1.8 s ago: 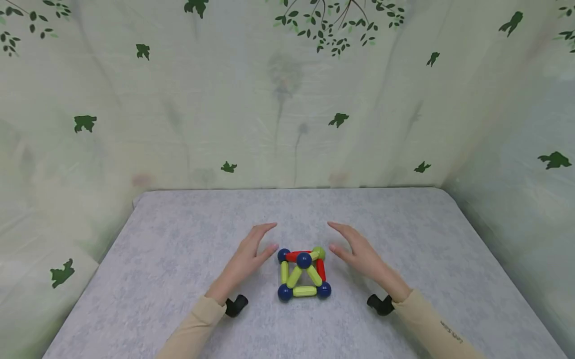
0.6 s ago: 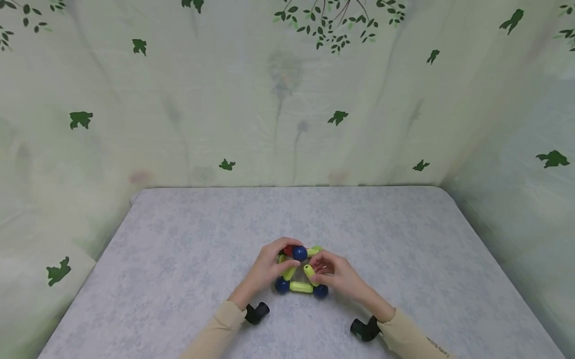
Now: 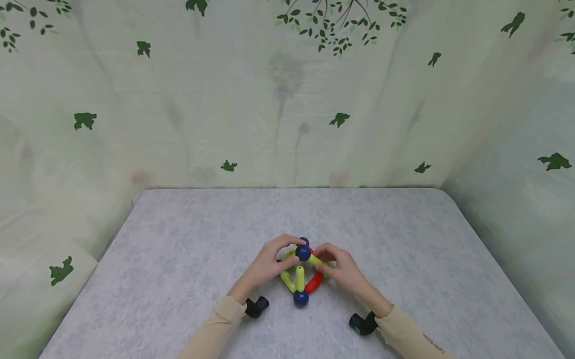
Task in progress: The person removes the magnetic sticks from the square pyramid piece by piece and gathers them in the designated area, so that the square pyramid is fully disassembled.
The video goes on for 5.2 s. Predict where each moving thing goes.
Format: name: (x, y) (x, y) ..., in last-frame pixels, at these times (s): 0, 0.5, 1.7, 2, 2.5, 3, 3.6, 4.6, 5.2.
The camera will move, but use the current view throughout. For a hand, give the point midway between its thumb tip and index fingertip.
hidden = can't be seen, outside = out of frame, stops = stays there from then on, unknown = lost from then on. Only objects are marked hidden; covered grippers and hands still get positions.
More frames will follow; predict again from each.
green magnetic ball: (318, 269) (317, 285) (311, 292) (285, 287) (279, 285) (282, 293) (274, 287) hidden hidden
blue magnetic ball: (304, 242) (315, 248) (324, 255) (321, 281) (316, 290) (321, 296) (307, 304) (276, 306) (276, 306)
blue magnetic ball: hidden hidden hidden (311, 244) (317, 251) (324, 257) (326, 265) (314, 294) (315, 296)
blue magnetic ball: (301, 298) (280, 288) hidden hidden hidden hidden hidden hidden hidden
green magnetic stick: (315, 260) (311, 269) (306, 275) (292, 265) (287, 271) (291, 278) (283, 278) (284, 266) (285, 265)
red magnetic stick: (301, 251) (311, 250) (315, 254) (313, 263) (307, 273) (312, 282) (302, 287) (280, 292) (280, 290)
green magnetic stick: (289, 256) (289, 252) hidden hidden (310, 250) (315, 257) (314, 262) (305, 282) (305, 283)
green magnetic stick: (300, 278) (286, 275) (291, 259) hidden hidden hidden hidden (309, 270) (311, 266)
red magnetic stick: (314, 283) (298, 286) (293, 286) (289, 274) (283, 256) (285, 263) stops
red magnetic stick: hidden hidden (317, 275) (304, 282) (297, 286) (303, 294) (289, 294) (274, 293) (274, 291)
green magnetic stick: hidden hidden hidden hidden hidden (321, 277) (316, 285) (295, 299) (296, 300)
green magnetic stick: (287, 281) hidden hidden hidden hidden hidden hidden (312, 277) (310, 276)
right hand: (305, 260) (300, 266) (304, 253) (305, 265) (299, 273) (303, 257) (303, 263) (305, 270) (295, 257)

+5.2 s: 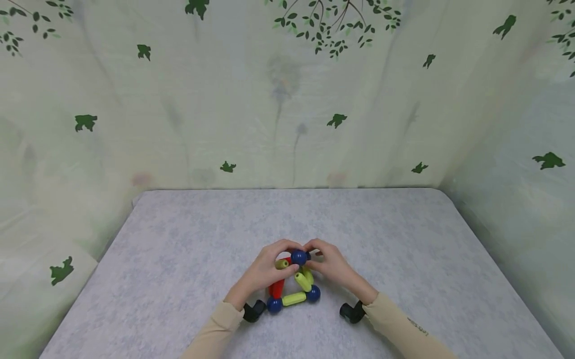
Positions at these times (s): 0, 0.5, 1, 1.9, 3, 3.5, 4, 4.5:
blue magnetic ball: (299, 257) (298, 245) (282, 219) (287, 211) stops
green magnetic stick: (283, 264) (290, 264) (289, 262) (289, 262) (289, 257) (275, 245) (239, 230) (233, 223)
red magnetic stick: (287, 260) (300, 262) stops
red magnetic stick: (272, 290) (277, 281) stops
left hand: (293, 257) (291, 245) (275, 219) (277, 208) (285, 258) (269, 246) (232, 231) (224, 223)
right hand: (294, 256) (303, 261) (305, 260) stops

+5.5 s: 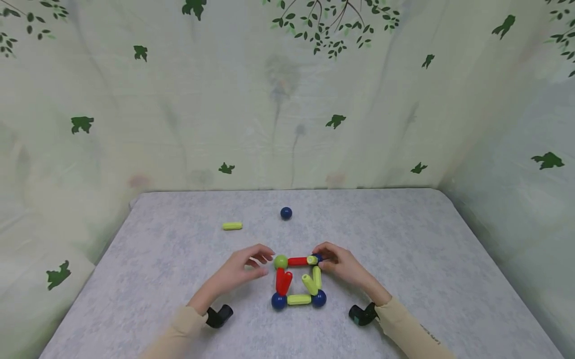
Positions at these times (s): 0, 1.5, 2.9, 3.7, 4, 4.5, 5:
red magnetic stick: (287, 283) (283, 281) (233, 232) stops
green magnetic stick: (310, 284) (310, 284) (310, 284) (310, 284) (311, 286) (303, 288) (250, 254)
left hand: (262, 262) (276, 277) (218, 231) (277, 270) (302, 287) (292, 289) (241, 255)

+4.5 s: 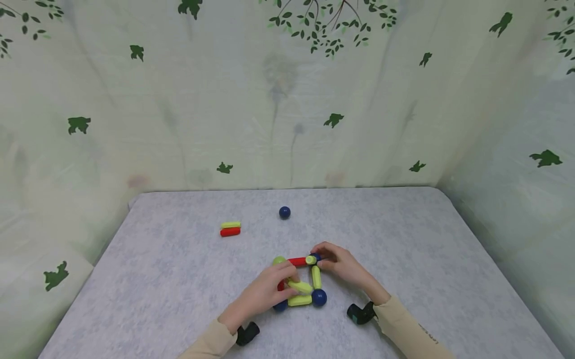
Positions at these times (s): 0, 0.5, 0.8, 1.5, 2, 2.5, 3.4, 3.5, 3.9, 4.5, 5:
green magnetic stick: (301, 287) (248, 253) (232, 239) (231, 235) stops
green magnetic stick: (311, 260) (311, 260) (311, 260) (311, 260) (311, 260) (311, 260) (283, 256) (275, 254) (237, 241) (232, 240) (233, 237)
left hand: (290, 288) (239, 255) (221, 242) (219, 234) (238, 235) (296, 260) (271, 257) (262, 254) (226, 243) (219, 234) (225, 235)

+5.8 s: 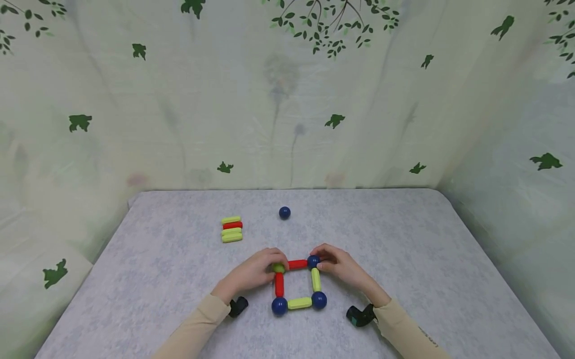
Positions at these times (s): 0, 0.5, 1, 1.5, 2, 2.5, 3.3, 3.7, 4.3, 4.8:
green magnetic ball: (279, 267) (278, 263) (274, 231) (278, 219) stops
red magnetic stick: (297, 264) (297, 264) (297, 264) (297, 264) (297, 264) (298, 264) (248, 245) (234, 244) stops
left hand: (273, 272) (274, 265) (270, 231) (271, 219) (277, 239) (290, 262) (240, 246) (225, 244) (246, 253) (273, 280)

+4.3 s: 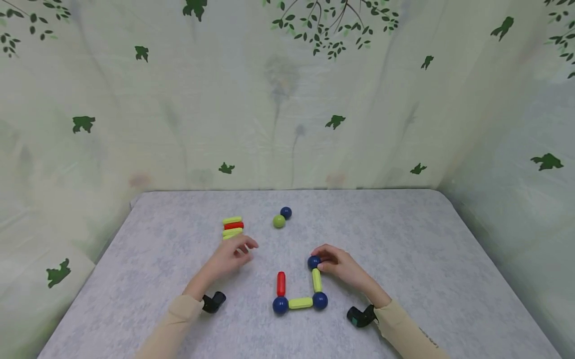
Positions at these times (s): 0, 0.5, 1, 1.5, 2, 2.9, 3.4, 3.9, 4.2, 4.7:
blue magnetic ball: (280, 305) (280, 305) (280, 305) (280, 305) (280, 305) (280, 296) (277, 244) (279, 231) stops
red magnetic stick: (281, 284) (281, 284) (260, 261) (235, 250) stops
left hand: (247, 253) (274, 280) (249, 261) (221, 251) (235, 255) (281, 298) (273, 244) (273, 230) (278, 239) (296, 307)

